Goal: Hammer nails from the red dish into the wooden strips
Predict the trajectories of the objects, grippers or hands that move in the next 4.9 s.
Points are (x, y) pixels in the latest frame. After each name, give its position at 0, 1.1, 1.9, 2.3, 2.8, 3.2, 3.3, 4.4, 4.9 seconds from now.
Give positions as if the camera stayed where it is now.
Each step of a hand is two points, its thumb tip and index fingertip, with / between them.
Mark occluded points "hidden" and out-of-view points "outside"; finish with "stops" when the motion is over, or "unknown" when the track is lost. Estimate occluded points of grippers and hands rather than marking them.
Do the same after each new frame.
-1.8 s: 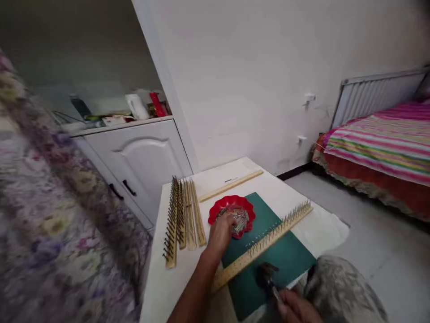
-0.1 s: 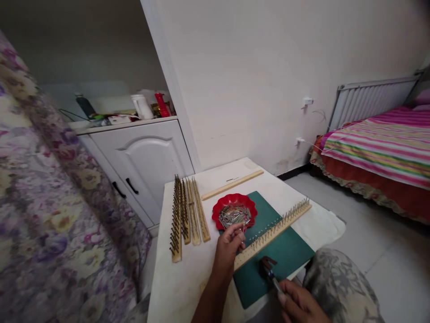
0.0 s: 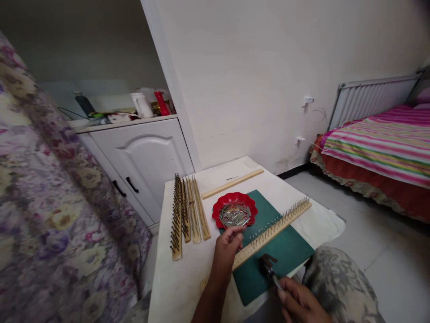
claw hammer with black grip: (275, 282) (277, 283) (274, 274) (258, 254) (260, 255) (264, 255) (260, 255) (273, 268) (271, 266)
steel nail: (244, 226) (247, 243) (252, 246) stops
left hand: (241, 236)/(243, 230) (244, 245)/(248, 249) (249, 245)/(250, 252) (247, 246)/(251, 247) (249, 246)/(251, 249) (247, 247)/(249, 250) stops
right hand: (276, 291)/(281, 306) (277, 290)/(281, 306) (274, 280)/(278, 297) (256, 256)/(259, 267) (258, 257)/(258, 264) (261, 258)/(263, 268) (258, 258)/(259, 267) (272, 270)/(274, 287) unknown

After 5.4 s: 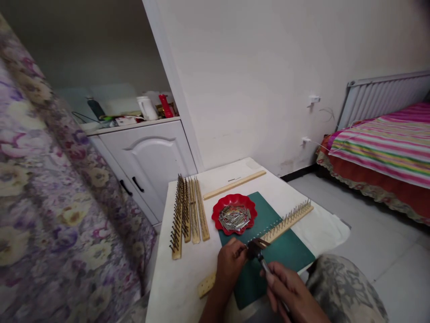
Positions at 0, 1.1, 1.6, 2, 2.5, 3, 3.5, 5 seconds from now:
claw hammer with black grip: (265, 268) hidden hidden (278, 284) (283, 285) (286, 288) (283, 297) (285, 286)
steel nail: hidden hidden hidden hidden (241, 240) (270, 299) (264, 299) (250, 250)
left hand: (244, 251)/(246, 257) (230, 230)/(232, 232) (231, 225)/(230, 227) unknown

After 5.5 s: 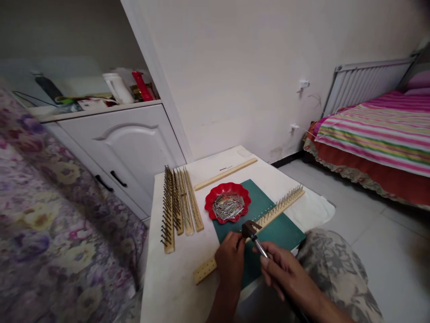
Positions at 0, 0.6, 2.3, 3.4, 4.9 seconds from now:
claw hammer with black grip: (263, 254) (261, 254) (274, 261) (278, 264) (256, 255)
left hand: (241, 239)/(245, 243) (240, 241)/(245, 244) (229, 216)/(232, 216) (236, 237)/(238, 238) (234, 243)/(238, 244)
right hand: (261, 256)/(254, 253) (260, 259)/(255, 259) (279, 268)/(269, 272) (279, 266)/(269, 268) (255, 262)/(250, 259)

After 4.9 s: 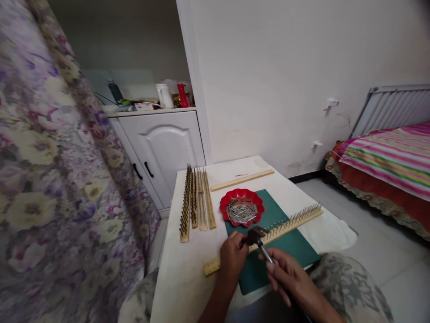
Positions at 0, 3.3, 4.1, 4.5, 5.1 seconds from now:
claw hammer with black grip: (267, 257) (281, 274) (284, 275) stops
left hand: (245, 244)/(249, 246) (237, 215)/(241, 216) (242, 252)/(246, 255) (249, 254)/(252, 259) (251, 265)/(255, 270)
right hand: (266, 263)/(260, 260) (286, 282)/(276, 287) (284, 279)/(275, 281) stops

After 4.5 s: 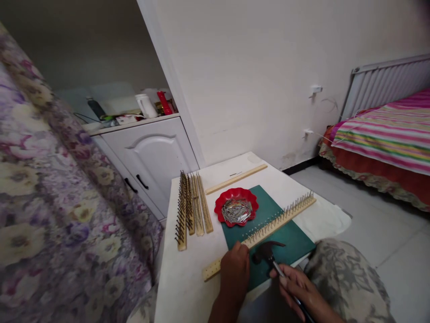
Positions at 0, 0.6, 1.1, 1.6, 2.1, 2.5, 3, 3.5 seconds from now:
left hand: (245, 255)/(249, 259) (248, 265)/(252, 270) (251, 261)/(255, 266) (245, 257)/(249, 260) (238, 244)/(240, 248) (242, 241)/(245, 245) (242, 240)/(244, 245) (245, 240)/(246, 244)

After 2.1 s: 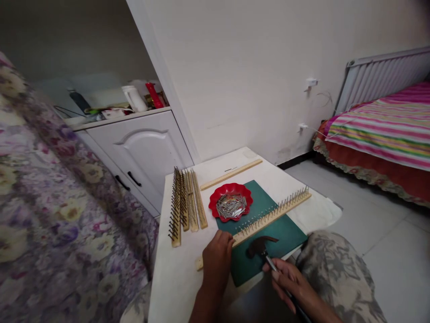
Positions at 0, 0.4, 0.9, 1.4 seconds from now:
left hand: (231, 239)/(233, 244) (235, 236)/(238, 240) (235, 236)/(238, 240) (239, 235)/(240, 239)

